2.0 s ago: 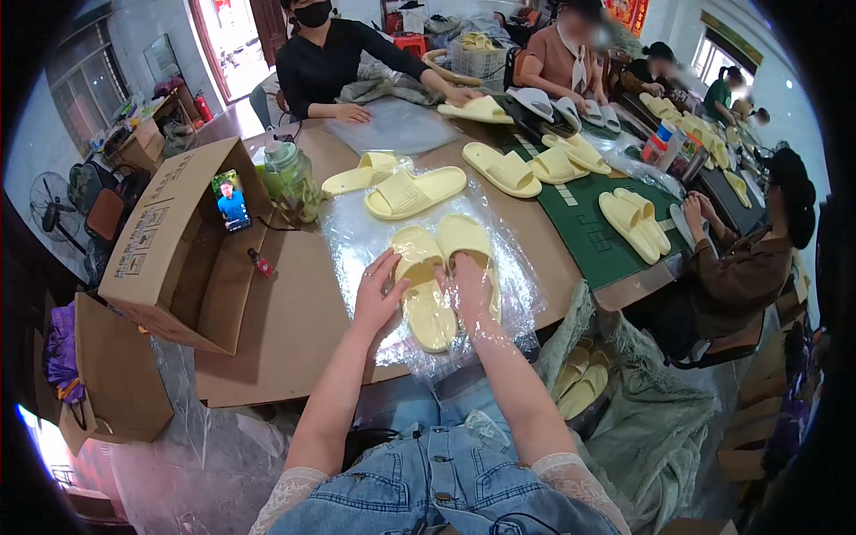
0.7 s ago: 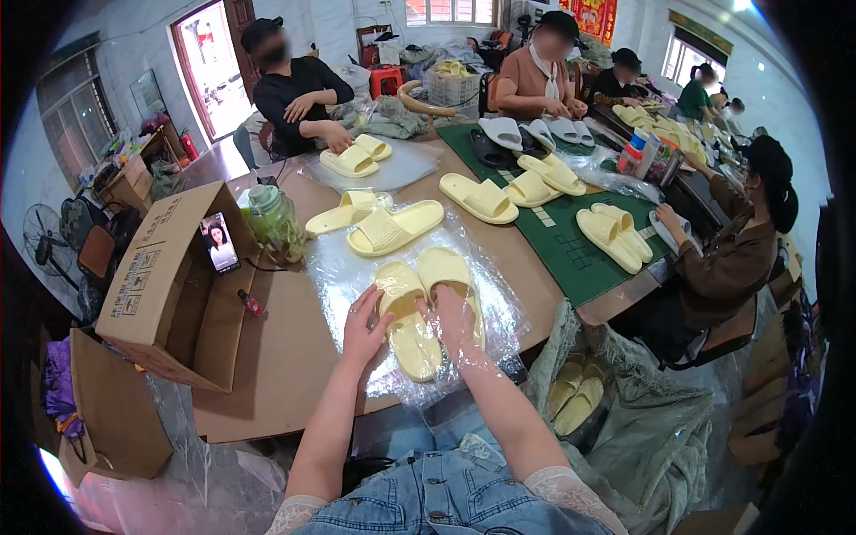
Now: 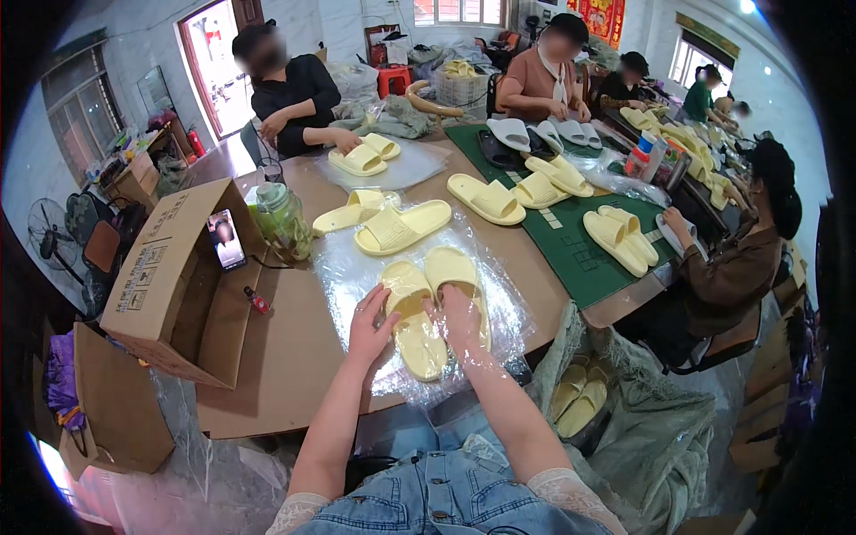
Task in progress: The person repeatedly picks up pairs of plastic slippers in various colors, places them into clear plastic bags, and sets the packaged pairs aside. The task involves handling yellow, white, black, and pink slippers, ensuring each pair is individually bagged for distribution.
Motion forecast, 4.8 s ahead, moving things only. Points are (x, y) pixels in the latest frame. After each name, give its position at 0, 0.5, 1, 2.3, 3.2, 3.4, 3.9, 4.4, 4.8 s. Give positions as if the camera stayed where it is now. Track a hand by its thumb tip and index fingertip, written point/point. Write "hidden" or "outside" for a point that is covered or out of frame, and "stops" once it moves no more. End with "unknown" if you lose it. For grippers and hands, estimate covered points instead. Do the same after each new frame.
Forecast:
pair of yellow slippers: (436, 310) (435, 310) (434, 310) (436, 310) (440, 314) (470, 360) (629, 415) (589, 408) (589, 408)
clear plastic bag: (441, 328) (440, 328) (439, 328) (443, 333) (443, 329) (476, 371) (632, 423) (589, 412) (589, 412)
pair of yellow slippers: (621, 239) (621, 239) (621, 239) (621, 239) (621, 239) (621, 239) (621, 239) (563, 262) (555, 274)
right hand: (427, 302)/(444, 299) (425, 302)/(443, 299) (426, 303)/(443, 299) (439, 394)/(440, 361) (430, 304)/(439, 304) (467, 364)/(473, 357) (641, 401)/(647, 401) (581, 283)/(592, 266) (551, 274)/(561, 269)

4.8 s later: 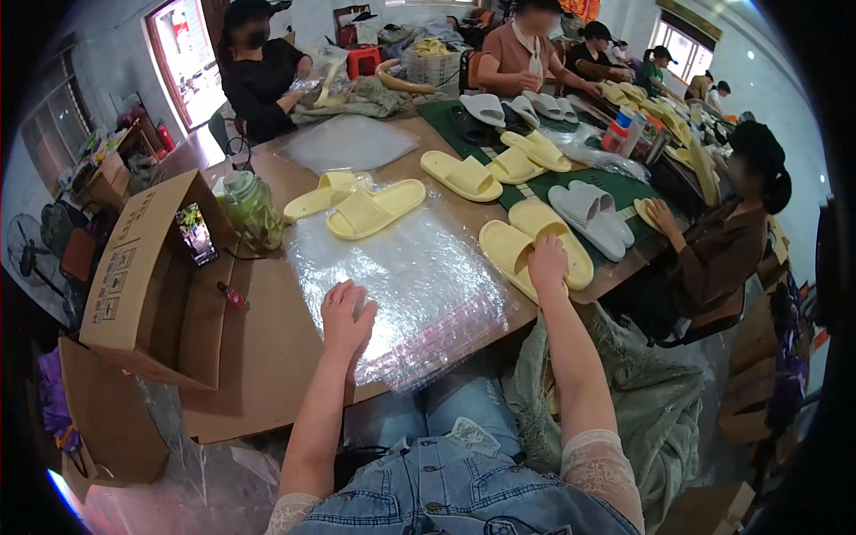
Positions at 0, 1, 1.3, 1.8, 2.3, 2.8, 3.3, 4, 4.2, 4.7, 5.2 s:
pair of yellow slippers: (535, 250) (469, 367) (450, 363) (411, 282) stops
clear plastic bag: hidden (399, 292) (400, 306) (416, 299) (419, 312) stops
left hand: (373, 307)/(363, 292) (404, 330)/(408, 323) (436, 360)/(439, 349) (446, 386)/(451, 374) (386, 319)/(382, 284) (374, 318)/(371, 295) (376, 317)/(372, 299) (367, 312)/(369, 300) (369, 311)/(369, 300) (365, 313)/(367, 300) (362, 313)/(366, 301)
right hand: (531, 250)/(541, 244) (474, 374)/(485, 361) (449, 367)/(462, 357) (407, 282)/(424, 277) (423, 354)/(423, 325) (412, 292)/(429, 281) (408, 284)/(423, 279) (411, 284)/(425, 280) (411, 284)/(425, 281) stops

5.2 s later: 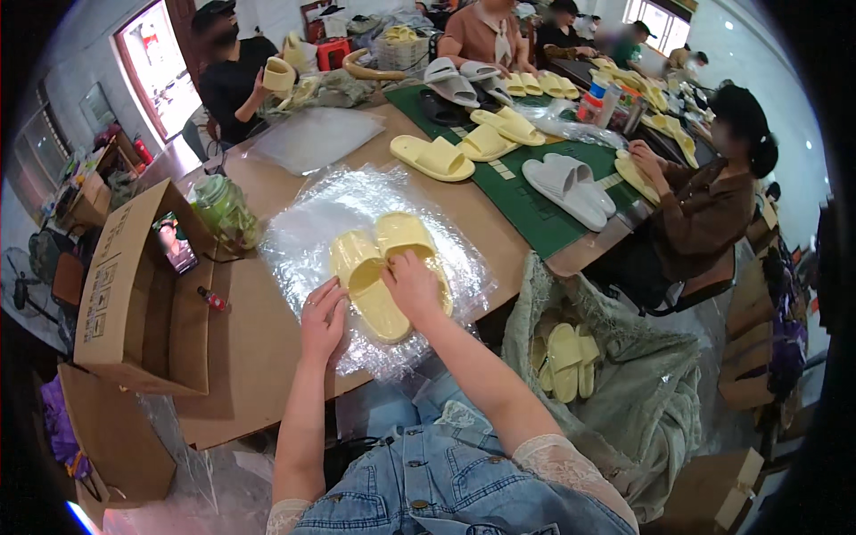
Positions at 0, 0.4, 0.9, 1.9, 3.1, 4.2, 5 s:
pair of yellow slippers: (389, 273) (396, 283) (524, 300) (572, 359) stops
clear plastic bag: (397, 294) (403, 299) (532, 319) (572, 364) stops
pair of white slippers: (568, 190) (568, 190) (568, 190) (570, 189) (504, 213) (533, 276) (457, 364)
clear plastic bag: hidden hidden hidden hidden hidden (373, 266) (377, 288)
left hand: (340, 304)/(344, 292) (330, 300)/(331, 281) (335, 304)/(332, 290) (336, 307)/(331, 294) (339, 307)/(336, 296) (387, 340)/(369, 294) (383, 307)/(389, 300)
right hand: (384, 271)/(394, 265) (392, 280)/(402, 278) (548, 300)/(547, 292) (554, 217)/(564, 203) (513, 238)/(513, 227) (548, 267)/(544, 257) (468, 373)/(469, 359)

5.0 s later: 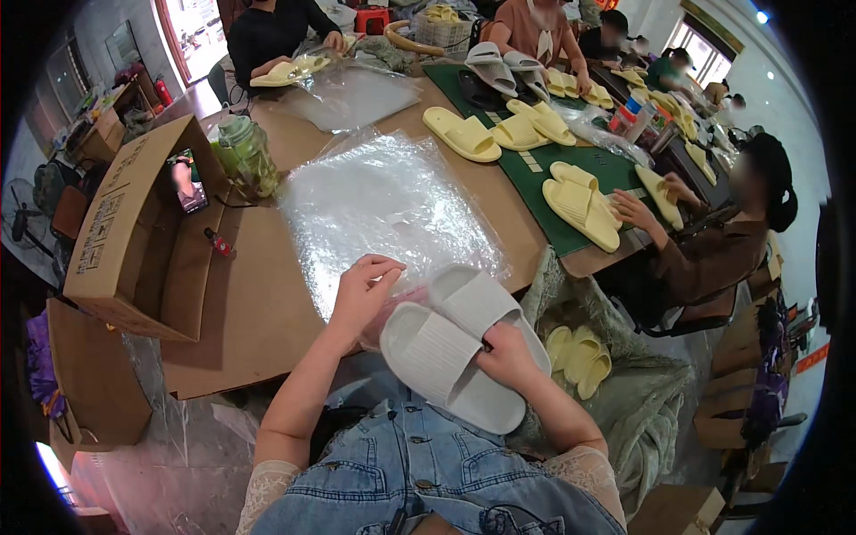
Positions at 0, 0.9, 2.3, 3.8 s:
pair of white slippers: (464, 344) (411, 236) (409, 242) (406, 242)
clear plastic bag: (395, 254) (414, 253) stops
left hand: (397, 275)/(403, 269) (444, 333)/(451, 323) (370, 274)/(359, 236) (353, 270)/(348, 245)
right hand: (470, 356)/(473, 341) (406, 233)/(419, 232) (416, 279)/(422, 259) (410, 281)/(416, 261)

